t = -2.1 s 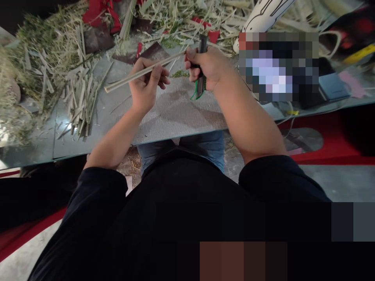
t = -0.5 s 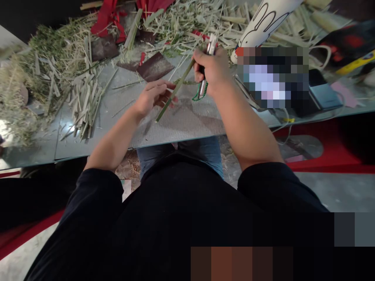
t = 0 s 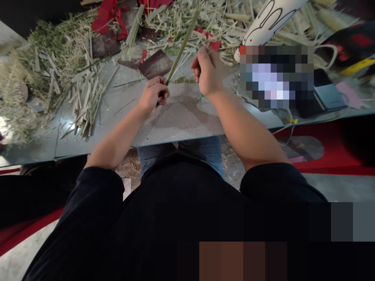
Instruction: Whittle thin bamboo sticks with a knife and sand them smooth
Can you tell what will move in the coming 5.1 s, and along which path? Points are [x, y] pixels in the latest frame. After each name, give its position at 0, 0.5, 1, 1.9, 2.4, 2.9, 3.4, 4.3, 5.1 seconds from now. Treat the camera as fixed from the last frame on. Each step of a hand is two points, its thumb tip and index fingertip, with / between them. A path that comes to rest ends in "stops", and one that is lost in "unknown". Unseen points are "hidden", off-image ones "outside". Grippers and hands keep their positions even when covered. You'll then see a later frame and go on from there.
thin green bamboo stick: [180, 52] [170, 48] [154, 55] [128, 60] [150, 92] [153, 111] [150, 112] [148, 114] [149, 115]
green utility knife: [198, 97] [190, 120] [180, 114] [216, 51] [185, 85] [185, 97] [185, 100] [179, 99] [186, 101]
left hand: [167, 84]/[164, 86] [164, 78]/[162, 80] [159, 71]/[154, 68] [100, 50]/[122, 53] [151, 57]/[152, 72] [169, 84]/[166, 87] [180, 87]/[164, 90] [176, 81]/[161, 92] [183, 89]/[166, 91]

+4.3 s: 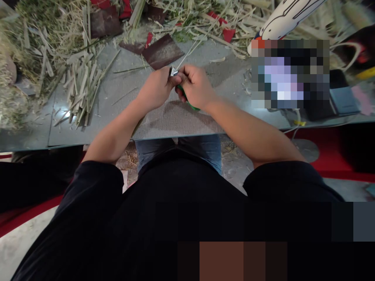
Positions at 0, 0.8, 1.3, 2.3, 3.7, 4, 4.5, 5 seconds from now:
green utility knife: [185, 91] [192, 93] [192, 96] [192, 94] [193, 97] stops
left hand: [184, 70]/[166, 82] [191, 80]/[172, 81] [187, 84]/[176, 87] [188, 85]/[168, 81] [189, 85]/[171, 89] [191, 81]/[168, 87] [189, 79]/[170, 86] [190, 84]/[171, 91]
right hand: [172, 68]/[182, 79] [170, 74]/[185, 88] [170, 73]/[181, 91] [172, 75]/[185, 88] [169, 81]/[184, 90] [169, 79]/[183, 87] [169, 78]/[181, 87] [168, 83]/[182, 92]

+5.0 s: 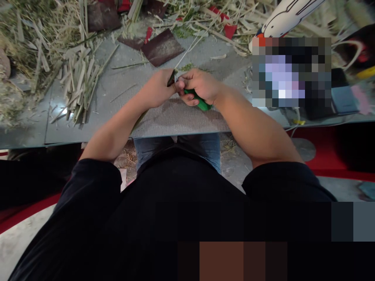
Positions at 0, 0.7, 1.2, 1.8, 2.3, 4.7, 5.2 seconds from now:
left hand: [190, 81]/[170, 88] [193, 80]/[168, 83] [191, 81]/[169, 87] [190, 84]/[175, 95] [185, 77]/[168, 86] unknown
right hand: [167, 80]/[181, 89] [168, 71]/[184, 84] [169, 77]/[184, 89] [175, 78]/[185, 92] [173, 56]/[183, 78] [182, 57]/[181, 87] [173, 73]/[184, 88]

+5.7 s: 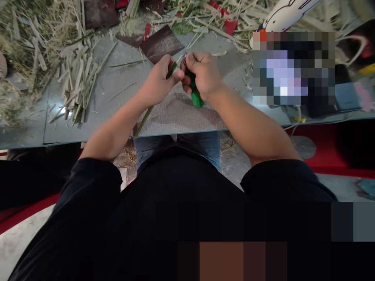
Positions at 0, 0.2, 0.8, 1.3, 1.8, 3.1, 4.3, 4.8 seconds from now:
green utility knife: [192, 82] [193, 91] [193, 93] [194, 84] [194, 91] stops
left hand: [192, 72]/[169, 74] [193, 77]/[170, 75] [192, 80]/[171, 82] [183, 73]/[167, 75] [192, 78]/[174, 79] [193, 77]/[175, 78] [191, 79]/[169, 74] [195, 75]/[171, 75]
right hand: [181, 44]/[183, 73] [172, 68]/[185, 84] [168, 73]/[185, 86] [179, 52]/[185, 74] [170, 70]/[185, 84] [171, 68]/[185, 84] [171, 63]/[186, 83] [171, 71]/[184, 82]

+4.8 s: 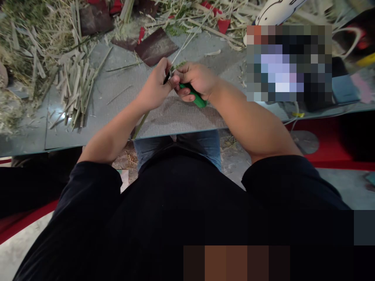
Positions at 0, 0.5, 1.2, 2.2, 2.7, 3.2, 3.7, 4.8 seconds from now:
green utility knife: [189, 90] [189, 87] [183, 89] [184, 85] [188, 91] [187, 90] [188, 81] [194, 75]
right hand: [165, 73]/[179, 82] [166, 55]/[177, 77] [167, 54]/[176, 73] [169, 51]/[175, 74] [161, 73]/[180, 85] [160, 72]/[177, 84] [173, 44]/[178, 75] [182, 33]/[184, 67]

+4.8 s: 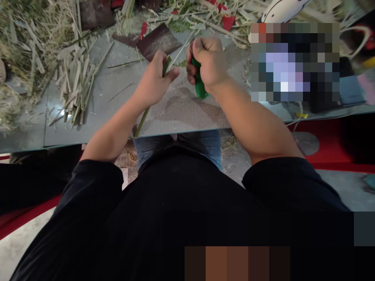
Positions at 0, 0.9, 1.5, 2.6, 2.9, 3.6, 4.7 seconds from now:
thin green bamboo stick: [152, 97] [157, 90] [155, 94] [152, 100] [151, 102] hidden [151, 102]
green utility knife: [197, 72] [193, 75] [196, 75] [191, 88] stops
left hand: [186, 66]/[161, 69] [189, 68]/[169, 72] [177, 66]/[169, 69] unknown
right hand: [186, 27]/[187, 63] [169, 50]/[181, 66] [191, 23]/[183, 65] [170, 69]/[182, 83] [170, 73]/[177, 83] [165, 67]/[179, 79] [166, 72]/[181, 86]

